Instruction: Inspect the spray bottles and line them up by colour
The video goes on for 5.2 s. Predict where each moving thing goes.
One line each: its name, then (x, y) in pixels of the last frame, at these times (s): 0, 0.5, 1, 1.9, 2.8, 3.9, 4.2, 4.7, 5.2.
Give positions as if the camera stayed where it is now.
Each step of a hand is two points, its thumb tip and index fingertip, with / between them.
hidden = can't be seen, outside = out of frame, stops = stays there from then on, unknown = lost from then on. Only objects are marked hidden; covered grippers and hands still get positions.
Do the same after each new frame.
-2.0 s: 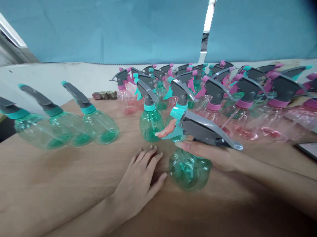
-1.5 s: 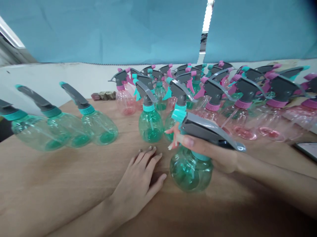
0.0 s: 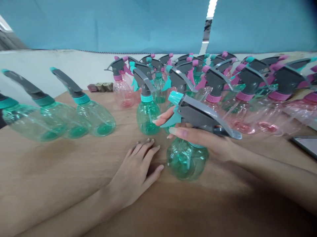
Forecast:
right hand: (170, 134)/(165, 125) (172, 136)/(162, 120) (171, 134)/(163, 124) (171, 133)/(169, 128) (171, 132)/(169, 127) stops

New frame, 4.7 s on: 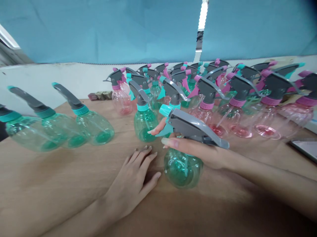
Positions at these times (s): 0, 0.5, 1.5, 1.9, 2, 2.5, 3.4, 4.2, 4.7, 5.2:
right hand: (165, 146)/(164, 139) (164, 145)/(163, 137) (168, 141)/(183, 147) (161, 143)/(161, 137) (162, 145)/(162, 137) (163, 146)/(157, 131) (165, 149)/(158, 130) (164, 147)/(157, 129) (164, 144)/(165, 138) (169, 138)/(181, 148)

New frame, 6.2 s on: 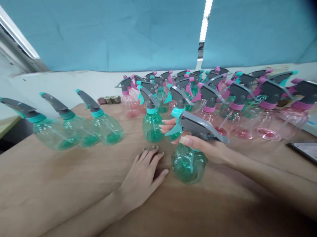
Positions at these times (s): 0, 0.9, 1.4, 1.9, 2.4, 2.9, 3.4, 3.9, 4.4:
green spray bottle with grey and teal trigger: (190, 155) (181, 159) (126, 154) (120, 141) (132, 131) (129, 126) stops
left hand: (165, 169)/(165, 156) (151, 179)/(152, 164) (102, 188)/(105, 173) (104, 186)/(107, 172) (105, 185)/(108, 171) (105, 186)/(108, 171) (104, 185)/(107, 170) (95, 155)/(96, 147) (108, 124)/(95, 123)
right hand: (176, 141)/(166, 131) (177, 172)/(179, 156) (111, 166)/(123, 145) (106, 145)/(114, 124) (122, 133)/(131, 120) (120, 128)/(129, 117) (120, 125)/(130, 111) (118, 125)/(127, 107) (118, 125)/(129, 106)

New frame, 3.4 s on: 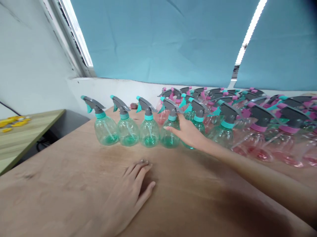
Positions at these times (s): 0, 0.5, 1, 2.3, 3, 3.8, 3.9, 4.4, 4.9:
darker green spray bottle with grey and teal trigger: (198, 124) (198, 124) (198, 124) (197, 125) (194, 123) (228, 174) (233, 178) (261, 181) (280, 179)
left hand: (152, 182)/(152, 168) (147, 151)/(143, 144) (156, 125)/(142, 122) (156, 147)/(148, 139) (179, 171)/(172, 157) (239, 208)/(219, 159) (254, 220)/(228, 163) (288, 228)/(260, 166) (266, 217)/(242, 169)
right hand: (167, 127)/(173, 116) (167, 126)/(173, 112) (167, 127)/(174, 111) (207, 108)/(205, 105) (202, 105)/(204, 101) (267, 153)/(266, 152) (276, 157)/(284, 160) (299, 187)/(267, 145) (282, 155)/(272, 147)

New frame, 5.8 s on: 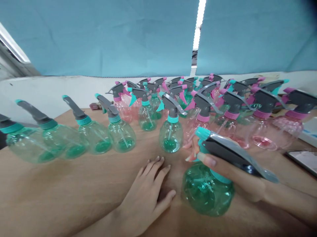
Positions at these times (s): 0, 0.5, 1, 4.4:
right hand: (197, 159)/(195, 167) (194, 160)/(180, 161) (197, 161)/(184, 164) unknown

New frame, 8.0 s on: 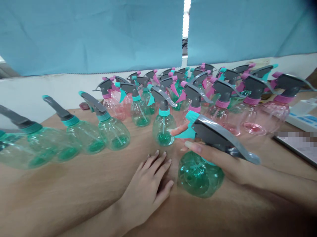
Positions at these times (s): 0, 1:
right hand: (186, 145)/(178, 138) (190, 147)/(185, 148)

